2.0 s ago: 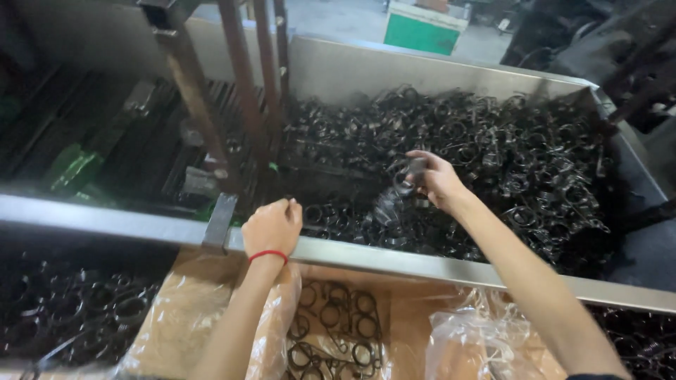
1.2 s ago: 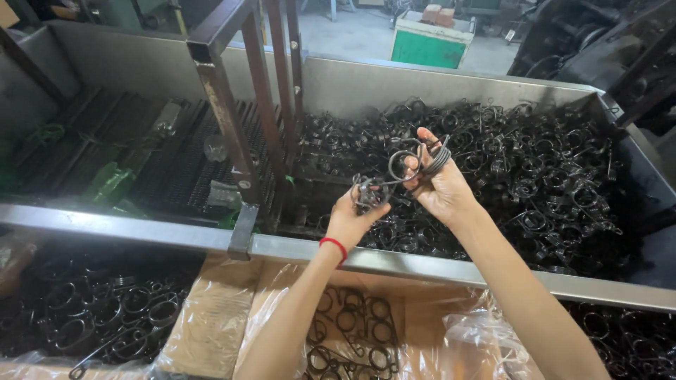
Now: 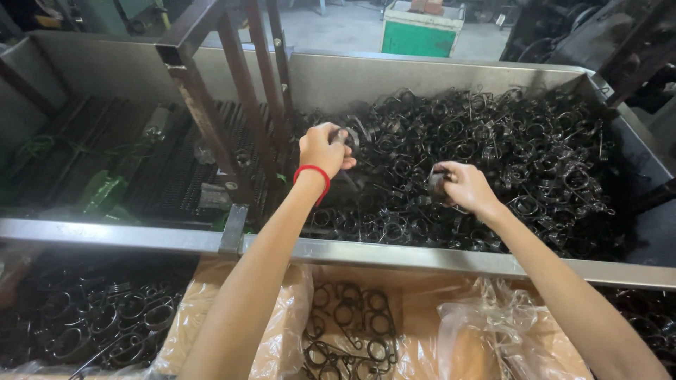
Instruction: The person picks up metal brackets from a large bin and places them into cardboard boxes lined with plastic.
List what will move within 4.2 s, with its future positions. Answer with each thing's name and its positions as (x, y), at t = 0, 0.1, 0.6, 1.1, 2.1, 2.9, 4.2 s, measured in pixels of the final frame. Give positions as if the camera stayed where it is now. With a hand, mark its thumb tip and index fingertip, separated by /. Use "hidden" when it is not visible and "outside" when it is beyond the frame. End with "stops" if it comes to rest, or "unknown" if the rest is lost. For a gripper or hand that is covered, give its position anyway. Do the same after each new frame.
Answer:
black coiled spring bracket: (438, 184) (430, 178) (400, 175) (385, 348) (403, 357) stops
black coiled spring bracket: (344, 137) (354, 157) (391, 173) (382, 350) outside stops
left hand: (343, 134)/(346, 133) (350, 151)/(349, 148) (385, 163)/(387, 164) (316, 197)/(310, 216) (324, 198)/(314, 221) (276, 198)/(280, 190) (312, 213)/(315, 202)
right hand: (443, 185)/(430, 170) (434, 176)/(427, 157) (405, 177)/(391, 153) (406, 333)/(400, 336) (390, 333)/(400, 346) (337, 222)/(338, 215) (340, 184)/(328, 185)

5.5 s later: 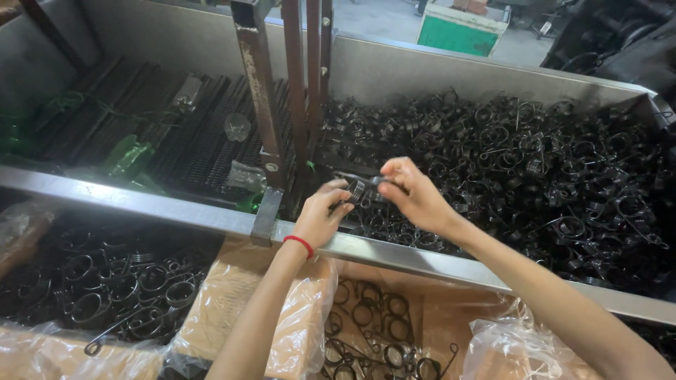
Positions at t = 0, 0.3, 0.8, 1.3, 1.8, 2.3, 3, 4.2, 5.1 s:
black coiled spring bracket: (375, 183) (367, 209) (405, 190) (368, 227) (414, 267) (434, 329) (429, 322) stops
black coiled spring bracket: (354, 191) (352, 192) (357, 197) (360, 226) (414, 267) (434, 333) (429, 326) (428, 317) (428, 317)
black coiled spring bracket: hidden hidden hidden hidden hidden hidden hidden (355, 183) (401, 167)
left hand: (350, 208)/(351, 199) (353, 205)/(347, 200) (355, 210)/(353, 202) (361, 246)/(352, 224) (362, 222)/(360, 192) (363, 214)/(363, 193) (361, 211)/(359, 194) (331, 195)/(327, 192) (334, 194)/(328, 197)
right hand: (381, 186)/(383, 169) (375, 226)/(369, 213) (422, 200)/(416, 202) (391, 227)/(378, 231) (434, 289)/(432, 279) (444, 357)/(431, 356) (441, 337)/(437, 342) (354, 188)/(360, 188) (400, 187)/(414, 187)

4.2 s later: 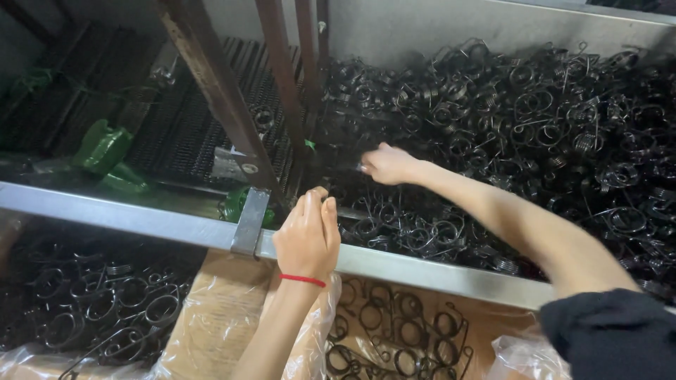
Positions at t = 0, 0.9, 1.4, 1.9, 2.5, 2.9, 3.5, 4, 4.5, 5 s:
black coiled spring bracket: (364, 166) (420, 154) (465, 156) (509, 180) outside (439, 302) hidden hidden hidden hidden
black coiled spring bracket: hidden hidden hidden hidden hidden hidden hidden (398, 208) (466, 140) (453, 170)
right hand: (363, 172)/(370, 172) (418, 179)/(437, 178) (470, 173)/(476, 171) (494, 167)/(495, 185) outside (450, 322)/(448, 322) (431, 345)/(431, 340) (402, 212)/(401, 207) (484, 141)/(477, 128) (475, 174)/(474, 176)

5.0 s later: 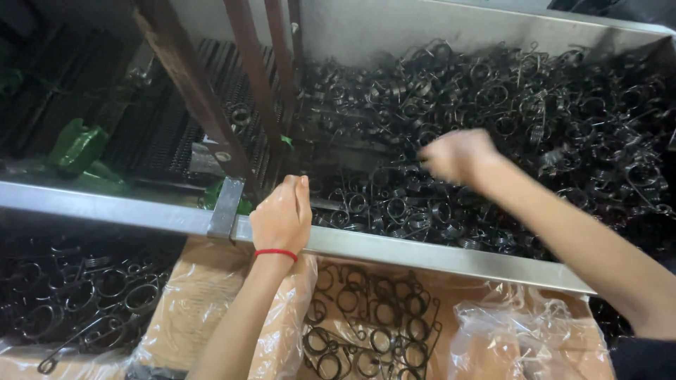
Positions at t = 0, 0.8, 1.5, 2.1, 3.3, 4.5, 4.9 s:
black coiled spring bracket: (418, 160) (378, 196) (429, 276) (433, 304) hidden hidden hidden
black coiled spring bracket: hidden hidden hidden hidden (432, 190) (394, 169) (422, 179)
left hand: (305, 182)/(303, 189) (307, 183)/(301, 195) (314, 185)/(306, 201) (316, 184)/(309, 202) (306, 181)/(300, 196) (313, 185)/(305, 207) (325, 190)/(313, 209)
right hand: (438, 163)/(438, 165) (390, 194)/(392, 198) (432, 285)/(430, 286) (430, 318)/(438, 320) (433, 197)/(448, 198) (392, 167)/(407, 173) (426, 177)/(425, 193)

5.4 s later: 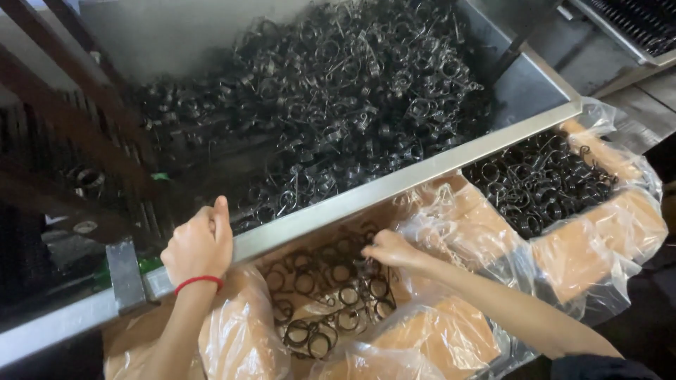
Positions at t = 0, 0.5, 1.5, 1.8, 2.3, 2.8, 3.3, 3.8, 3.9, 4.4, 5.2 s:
black coiled spring bracket: hidden hidden (292, 148) (290, 117) (266, 134) (228, 144) hidden hidden hidden hidden hidden
tangled bunch of black spring brackets: hidden hidden hidden hidden hidden hidden hidden (262, 129) (292, 84) (334, 80) (385, 89)
left hand: (223, 202)/(222, 227) (220, 201)/(223, 233) (202, 206)/(222, 229) (203, 207)/(221, 233) (205, 208)/(225, 234) (205, 206)/(224, 231) (208, 205)/(224, 234) (207, 204)/(224, 234) (208, 203)/(225, 230) (212, 201)/(223, 236) (221, 212)/(222, 243)
right hand: (361, 260)/(372, 255) (397, 283)/(399, 284) (295, 149)/(294, 149) (296, 113)/(316, 123) (266, 134)/(277, 141) (229, 153)/(241, 157) (272, 191)/(255, 198) (244, 110)/(263, 104) (270, 26)/(293, 37) (344, 25)/(344, 18) (395, 74)/(385, 65)

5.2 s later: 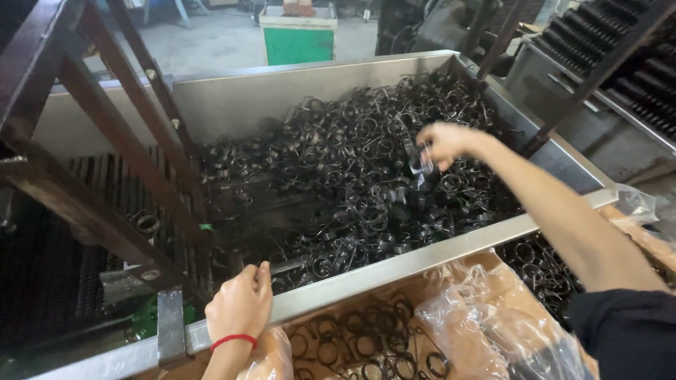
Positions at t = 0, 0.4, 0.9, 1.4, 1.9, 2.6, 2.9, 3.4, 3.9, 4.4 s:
black spring brackets with looped arms: hidden hidden hidden (301, 158) (341, 203) (358, 150) (323, 201) (301, 237) (353, 194) (359, 209)
right hand: (431, 152)/(421, 143) (387, 160)/(388, 156) (286, 158)/(290, 135) (303, 167)/(288, 166) (359, 222)/(347, 220) (354, 145)/(353, 151) (314, 199)/(317, 203) (317, 236)/(315, 233) (356, 183)/(356, 192) (371, 203)/(363, 222)

